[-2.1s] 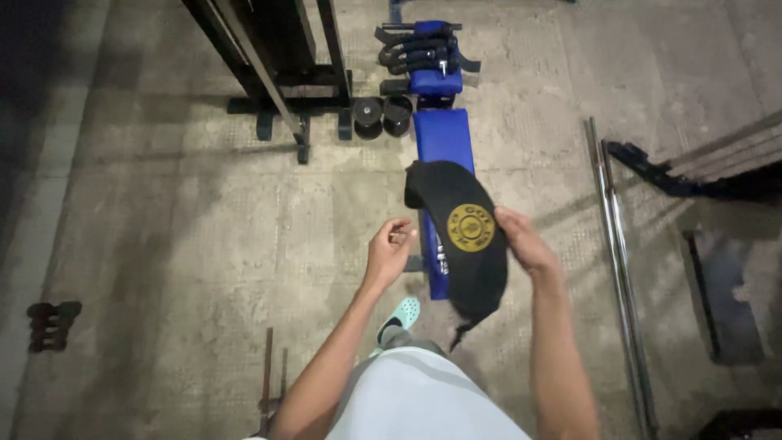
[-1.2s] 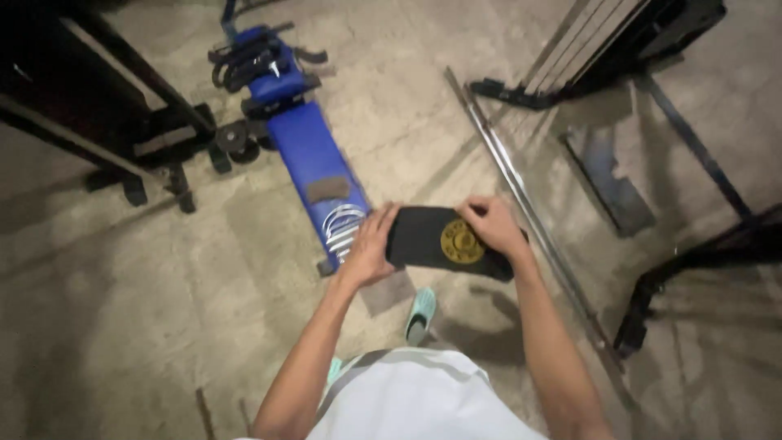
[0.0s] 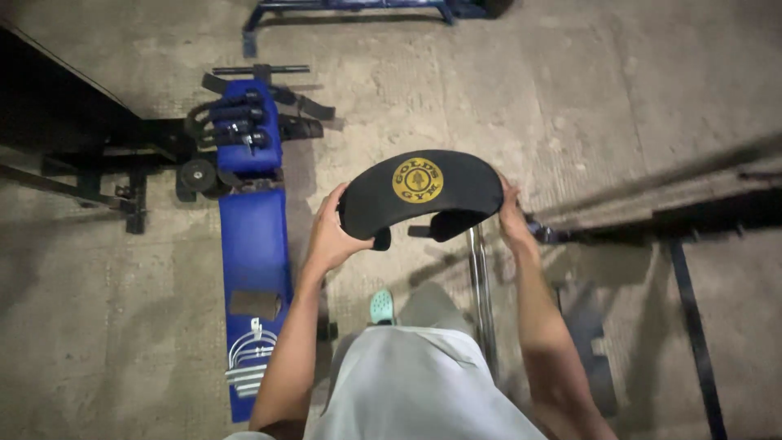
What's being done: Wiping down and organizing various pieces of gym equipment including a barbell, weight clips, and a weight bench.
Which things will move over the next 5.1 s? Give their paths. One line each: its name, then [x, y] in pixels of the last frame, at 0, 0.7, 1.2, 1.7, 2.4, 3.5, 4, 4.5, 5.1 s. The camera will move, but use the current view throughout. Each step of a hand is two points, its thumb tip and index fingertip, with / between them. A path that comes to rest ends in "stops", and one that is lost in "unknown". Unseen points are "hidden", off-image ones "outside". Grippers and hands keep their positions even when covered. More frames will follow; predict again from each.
black Gold's Gym weightlifting belt: [418, 187] outside outside outside outside outside outside outside outside
left hand: [373, 240]/[346, 182] [437, 10]/outside outside outside outside outside outside outside outside
right hand: [521, 182]/[487, 167] outside outside outside outside outside outside outside outside

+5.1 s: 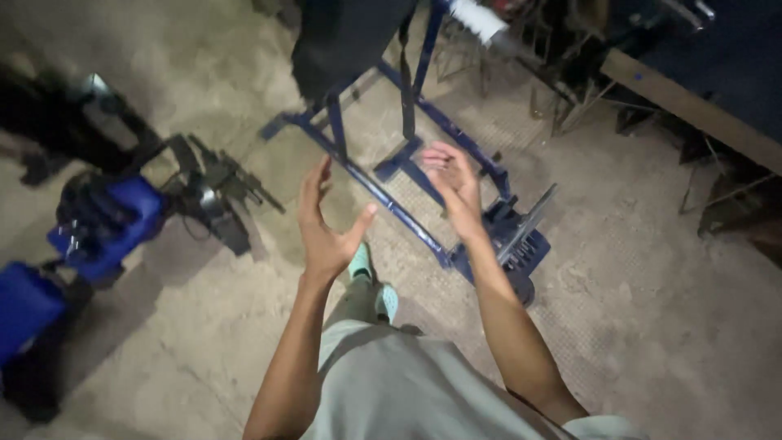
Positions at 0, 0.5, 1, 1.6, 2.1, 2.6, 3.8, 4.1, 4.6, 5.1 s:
left hand: [374, 207]/[327, 159] [233, 301]/[171, 274] outside outside outside outside outside outside outside outside
right hand: [431, 175]/[434, 148] [293, 233]/[285, 204] [96, 338]/[89, 315] outside outside outside outside outside outside outside

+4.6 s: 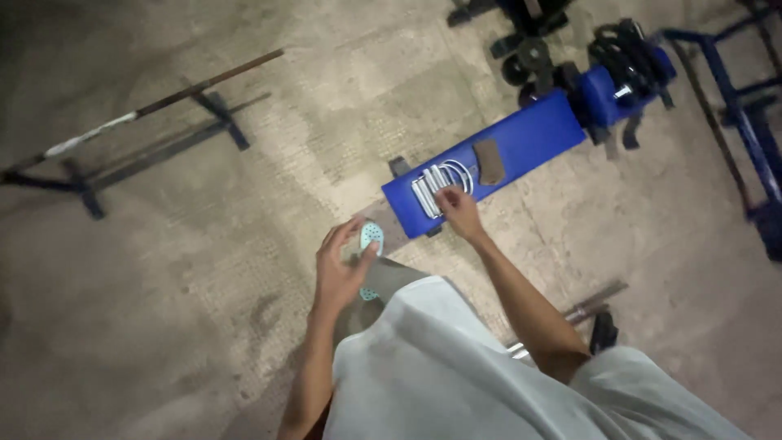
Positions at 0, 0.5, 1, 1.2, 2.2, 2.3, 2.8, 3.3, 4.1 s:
chrome D-shaped cable handle: [436, 191] [436, 191] [436, 191] [436, 191] [430, 190] [428, 191] [419, 200] [406, 239] [532, 305]
chrome D-shaped cable handle: [441, 187] [441, 187] [441, 187] [441, 187] [435, 186] [432, 187] [423, 196] [409, 235] [535, 298]
pair of chrome D-shaped cable handles: [447, 182] [447, 182] [447, 182] [447, 182] [440, 182] [437, 183] [425, 192] [410, 229] [534, 288]
left hand: [376, 246]/[359, 220] [388, 189]/[386, 173] [428, 169]/[423, 163] [452, 154]/[445, 147] [430, 167]/[430, 163] [431, 169]/[432, 167] [413, 193]/[418, 196] [426, 225]/[418, 229] [532, 285]/[518, 311]
right hand: [438, 196]/[436, 199] [436, 201]/[444, 199] [470, 189]/[475, 198] [456, 192]/[462, 198] [447, 194]/[454, 195] [445, 196]/[452, 195] [443, 200]/[447, 197] [429, 223]/[434, 213] [530, 318]/[536, 320]

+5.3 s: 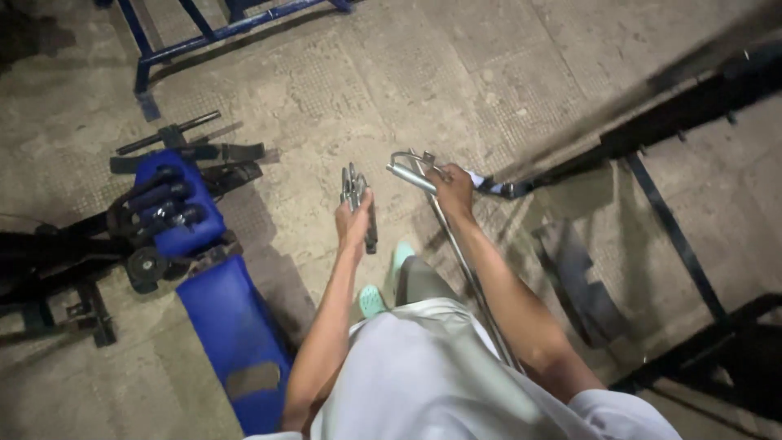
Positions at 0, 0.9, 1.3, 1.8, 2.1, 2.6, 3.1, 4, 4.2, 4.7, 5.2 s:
chrome D-shaped cable handle: [413, 170] outside outside outside outside outside outside outside stops
chrome D-shaped cable handle: [360, 202] outside outside outside outside outside outside outside outside outside outside
pair of chrome D-shaped cable handles: [352, 197] outside outside outside outside outside outside outside outside outside outside
left hand: [369, 192]/[371, 205] outside outside outside outside outside outside outside outside outside outside
right hand: [428, 171]/[433, 179] outside outside outside outside outside outside outside outside outside outside

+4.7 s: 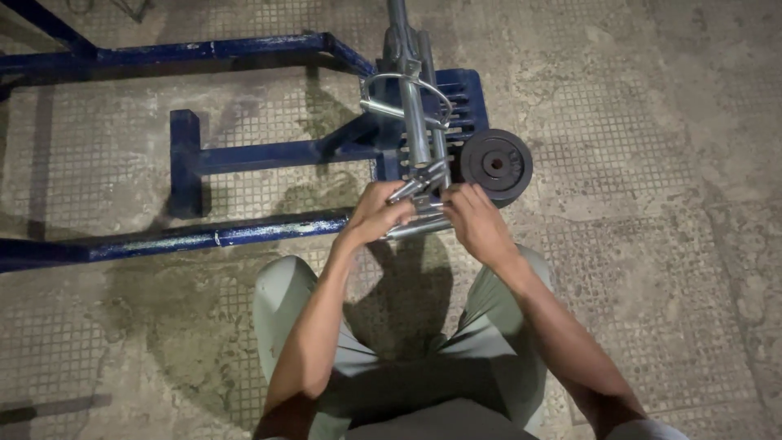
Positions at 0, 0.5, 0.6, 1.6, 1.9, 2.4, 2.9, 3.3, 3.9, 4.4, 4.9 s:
chrome D-shaped cable handle: [406, 100] [406, 100] [406, 100] [406, 100] [406, 100] [406, 100] [406, 100] [406, 100] [409, 77] [404, 70] [413, 48]
chrome D-shaped cable handle: [422, 218] [422, 183] [420, 171] [410, 97] [406, 102] [415, 100] [415, 100] [415, 100] [410, 85] [405, 77] [417, 59]
pair of chrome D-shaped cable handles: [417, 182] [367, 200] [367, 202] [357, 205] [377, 213] [417, 210] [430, 150] [427, 125] [413, 98] [406, 88] [421, 73]
left hand: [412, 210]/[408, 210] [377, 186]/[368, 198] [365, 185]/[359, 204] [344, 194]/[340, 224] [364, 199]/[360, 228] [406, 194]/[398, 212] [408, 143]/[406, 121] [397, 117]/[392, 105] [385, 97]/[373, 62] [369, 92]/[376, 60] [377, 95]/[348, 65]
right hand: [445, 212]/[446, 199] [450, 168]/[453, 160] [444, 156]/[447, 151] [431, 85]/[435, 81] [431, 87]/[440, 68] [440, 214]/[432, 188] [450, 135]/[451, 123] [442, 108]/[444, 96] [437, 95]/[448, 62] [433, 91]/[430, 62] [428, 83]/[436, 53]

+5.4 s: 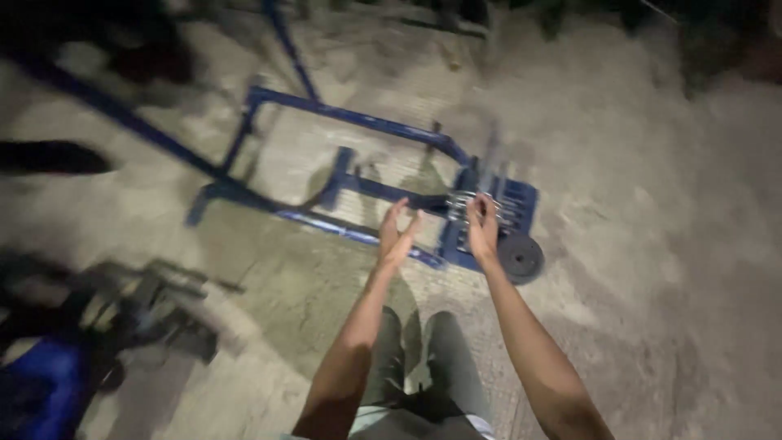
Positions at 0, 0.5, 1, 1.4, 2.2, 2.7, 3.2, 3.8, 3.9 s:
left hand: [422, 212]/[405, 196] [303, 340]/[282, 324] outside outside outside outside outside outside outside
right hand: [468, 198]/[474, 191] [371, 255]/[372, 242] outside outside outside outside outside outside outside

